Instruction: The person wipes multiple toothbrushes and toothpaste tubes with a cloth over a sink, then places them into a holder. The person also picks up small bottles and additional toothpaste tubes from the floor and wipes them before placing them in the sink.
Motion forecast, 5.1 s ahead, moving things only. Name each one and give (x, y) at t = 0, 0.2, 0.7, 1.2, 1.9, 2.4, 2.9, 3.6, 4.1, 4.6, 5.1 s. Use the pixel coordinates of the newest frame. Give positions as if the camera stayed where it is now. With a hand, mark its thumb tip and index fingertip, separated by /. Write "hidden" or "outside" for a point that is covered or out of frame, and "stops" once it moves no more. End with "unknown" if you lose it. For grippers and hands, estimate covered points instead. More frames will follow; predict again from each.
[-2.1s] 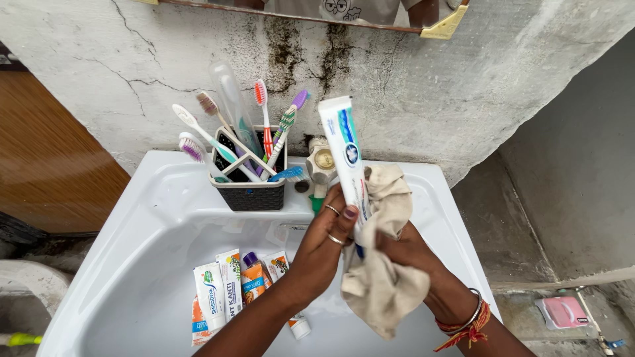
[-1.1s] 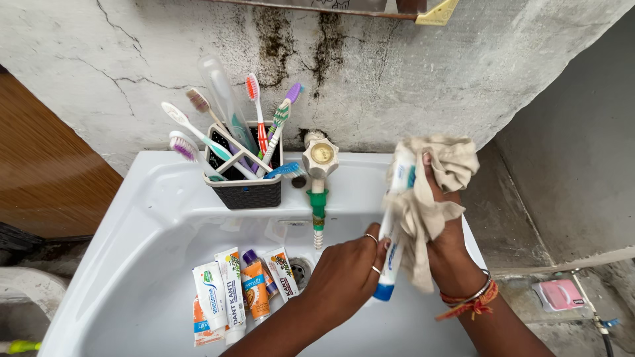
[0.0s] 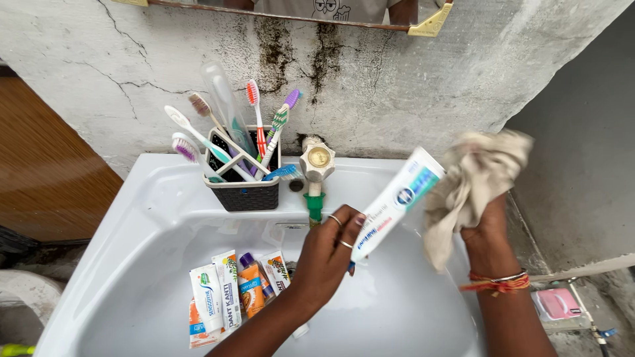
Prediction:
white and teal toothpaste tube with blue cap: (395, 206) (368, 183) (391, 189) (356, 142) (350, 142) (349, 143) (349, 142) (357, 143) (352, 142) (349, 144) (351, 147)
beige cloth: (470, 188) (407, 276) (359, 311) stops
left hand: (362, 219)/(364, 234) (356, 216)/(355, 214) (366, 236)/(355, 206) (365, 267)/(349, 217) (366, 266)/(349, 218) (366, 267)/(350, 218) (366, 268)/(353, 216) (339, 271)/(347, 252) (337, 272)/(344, 252) (337, 274)/(344, 254) (331, 269)/(338, 249)
right hand: (478, 163)/(458, 130) (392, 275)/(364, 235) (391, 200)/(389, 192) (354, 154)/(353, 142) (350, 165)/(348, 141) (350, 163)/(347, 142) (362, 186)/(364, 163) (347, 185)/(351, 170) (348, 180)/(348, 169) (344, 182)/(346, 174) (346, 181)/(347, 176)

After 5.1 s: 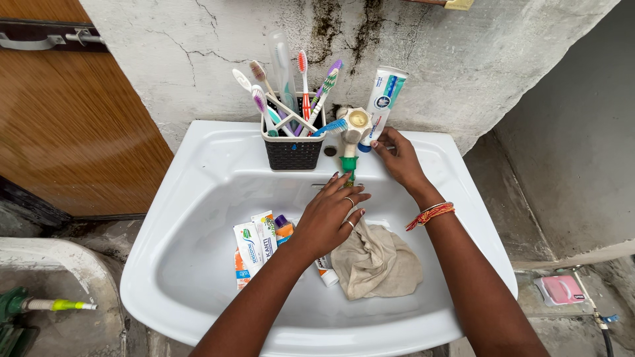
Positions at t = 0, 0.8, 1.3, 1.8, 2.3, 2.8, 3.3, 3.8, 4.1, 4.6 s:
beige cloth: (375, 263) (375, 263) (386, 265) (351, 219) (378, 248) (374, 257) (377, 211) (379, 257) (387, 220) (400, 230)
orange and white toothpaste tube with white cap: (324, 268) (324, 268) (318, 255) (333, 266) (341, 259) (350, 252) (359, 245) (370, 236) (376, 231) (369, 217)
left hand: (361, 212)/(367, 196) (302, 244)/(298, 230) (323, 274)/(331, 266) (350, 220)/(356, 206) (344, 237)/(348, 230) (334, 243)/(340, 236) (351, 220)/(353, 220) (343, 241)/(348, 238) (362, 235)/(351, 226) (343, 222)/(343, 217)
right hand: (372, 143)/(372, 140) (369, 286)/(339, 230) (362, 234)/(359, 228) (362, 216)/(364, 188) (367, 196)/(361, 202) (358, 202)/(354, 213) (390, 189)/(387, 171) (357, 208)/(353, 219) (399, 170)/(387, 180) (395, 180)/(381, 189)

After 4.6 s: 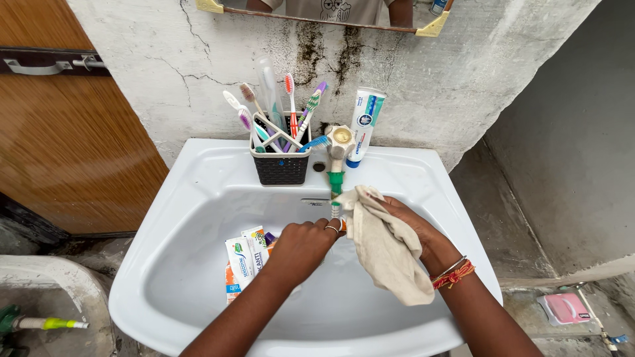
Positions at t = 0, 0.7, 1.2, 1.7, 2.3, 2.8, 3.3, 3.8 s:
beige cloth: (385, 244) (355, 196) (335, 238) (332, 233) (336, 247) (341, 238) (342, 246) (353, 257)
orange and white toothpaste tube with white cap: (337, 227) (330, 230) (320, 262) (306, 273) (325, 229) (306, 204) (322, 225) (328, 227)
left hand: (329, 236)/(329, 231) (335, 235)/(324, 229) (339, 245)/(341, 245) (338, 244)/(340, 248) (326, 237)/(325, 227) (313, 207)/(312, 208) (322, 214)/(321, 217) (324, 215)/(325, 203)
right hand: (378, 195)/(367, 203) (369, 185)/(369, 173) (335, 221)/(336, 221) (343, 219)/(344, 228) (342, 209)/(330, 216) (345, 203)/(342, 198) (332, 215)/(322, 209) (340, 218)/(328, 217)

